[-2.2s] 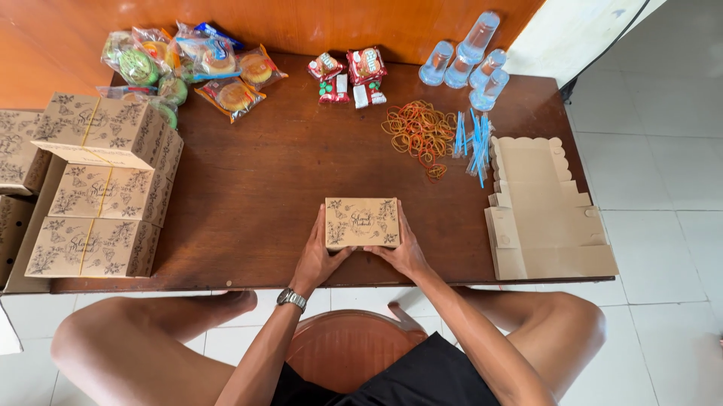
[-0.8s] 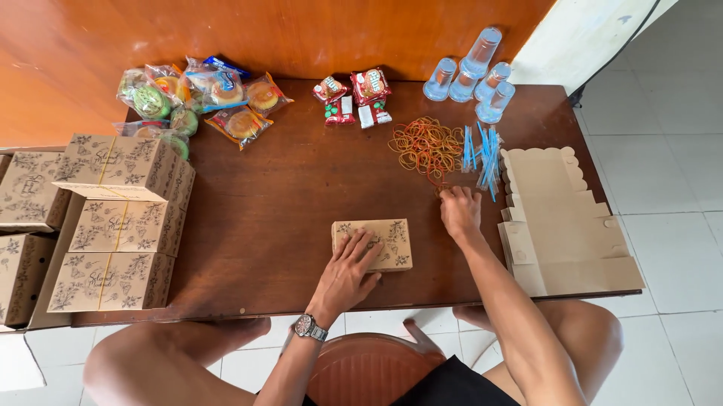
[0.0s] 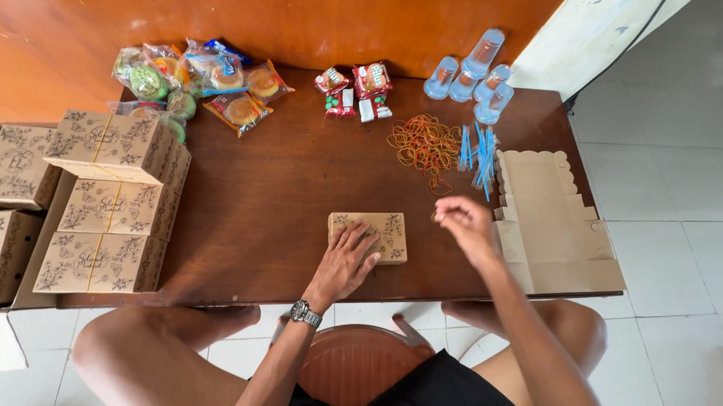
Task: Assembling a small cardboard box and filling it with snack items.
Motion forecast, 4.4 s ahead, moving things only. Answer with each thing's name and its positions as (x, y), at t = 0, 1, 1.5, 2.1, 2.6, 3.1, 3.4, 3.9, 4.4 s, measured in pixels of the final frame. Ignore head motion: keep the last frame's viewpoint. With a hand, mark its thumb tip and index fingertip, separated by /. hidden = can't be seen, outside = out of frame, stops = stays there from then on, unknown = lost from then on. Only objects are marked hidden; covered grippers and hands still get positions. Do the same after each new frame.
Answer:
floral-printed cardboard snack box: (367, 237) (367, 237) (367, 237) (368, 237) (370, 237) (369, 237) (371, 240) (358, 225) (368, 229)
yellow rubber band: (436, 215) (387, 254) (389, 244) (400, 241) (405, 233) (409, 239) (411, 242) (414, 247) (411, 256)
left hand: (379, 256)/(378, 239) (385, 265)/(380, 250) (382, 269)/(392, 251) (400, 268)/(394, 264) (348, 236)/(343, 212) (357, 236)/(335, 221) (364, 236)/(333, 222) (342, 226)/(314, 215) (346, 231)/(325, 214)
right hand: (439, 218)/(438, 202) (385, 270)/(385, 245) (380, 255)/(387, 235) (399, 226)/(410, 216) (403, 223)/(415, 219) (390, 240)/(401, 230) (393, 237)/(411, 231) (412, 218)/(410, 231) (409, 221)/(404, 226)

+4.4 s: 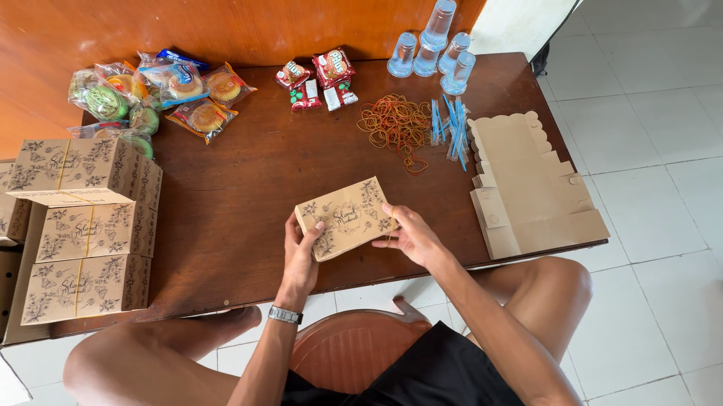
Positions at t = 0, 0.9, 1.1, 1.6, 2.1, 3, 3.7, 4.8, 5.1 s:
floral-printed cardboard snack box: (346, 218) (340, 245) (334, 266) (336, 311) (354, 292) (361, 280) (374, 262) (379, 193) (375, 193)
yellow rubber band: (391, 237) hidden hidden (370, 254) (374, 238) (379, 248) (382, 254) (388, 192) (385, 192)
left hand: (322, 222)/(301, 209) (299, 200)/(313, 190) (335, 185)/(351, 190) (377, 212)/(367, 259) (362, 224)/(347, 219) (358, 243)/(335, 247) (343, 256)/(341, 258) (391, 229)/(385, 228) (384, 222)/(380, 225)
right hand: (383, 204)/(381, 209) (371, 229)/(377, 213) (363, 246)/(377, 228) (359, 292)/(369, 261) (381, 268)/(380, 241) (400, 257)/(400, 232) (415, 238)/(413, 215) (405, 194)/(415, 199) (405, 195)/(414, 196)

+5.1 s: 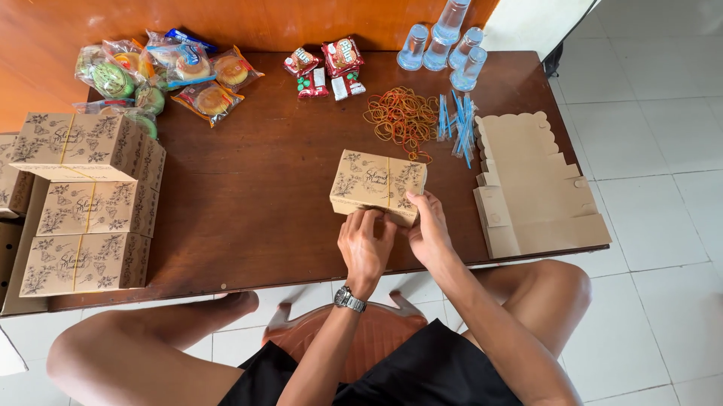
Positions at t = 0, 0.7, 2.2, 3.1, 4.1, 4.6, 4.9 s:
floral-printed cardboard snack box: (378, 186) (379, 183) (373, 202) (358, 216) stops
yellow rubber band: (389, 185) (381, 182) (375, 199) (360, 215) stops
left hand: (385, 215)/(382, 218) (369, 220)/(368, 219) (326, 207)/(357, 212) (321, 214)/(322, 216) (320, 215)/(314, 197) (326, 221)/(315, 197) (329, 224)/(314, 199)
right hand: (409, 189)/(418, 191) (412, 185)/(408, 187) (408, 198)/(408, 187) (387, 212)/(392, 210) (389, 205)/(391, 188) (390, 211)/(391, 189) (390, 216)/(391, 193)

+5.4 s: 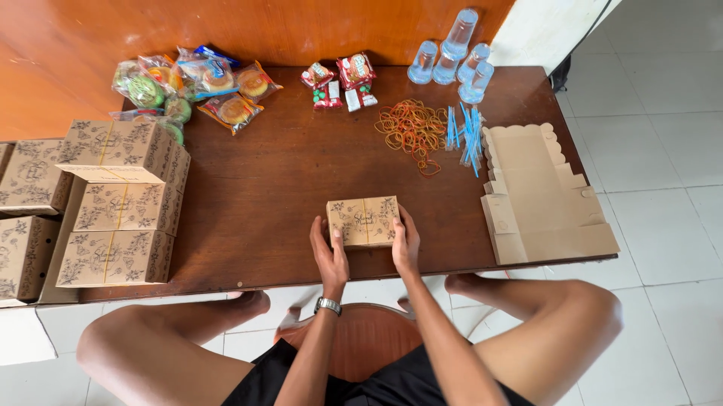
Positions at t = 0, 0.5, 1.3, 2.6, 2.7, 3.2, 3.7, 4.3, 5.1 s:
floral-printed cardboard snack box: (364, 222) (367, 225) (344, 225) (83, 207) (92, 202) (97, 199) stops
yellow rubber band: (365, 221) (370, 224) (346, 221) (79, 198) (88, 194) (94, 190) (94, 193) (94, 189) (95, 187)
left hand: (336, 232)/(319, 218) (353, 236)/(333, 220) (347, 232)/(302, 250) (72, 213)/(60, 235) (84, 215)/(67, 233) (87, 211)/(93, 217) (87, 218)/(93, 222) (87, 215)/(94, 217) (90, 215)/(94, 216)
right hand: (395, 217)/(395, 204) (396, 228)/(398, 221) (381, 235)/(383, 221) (365, 239)/(367, 228) (366, 240)/(365, 229) (362, 237)/(361, 231) stops

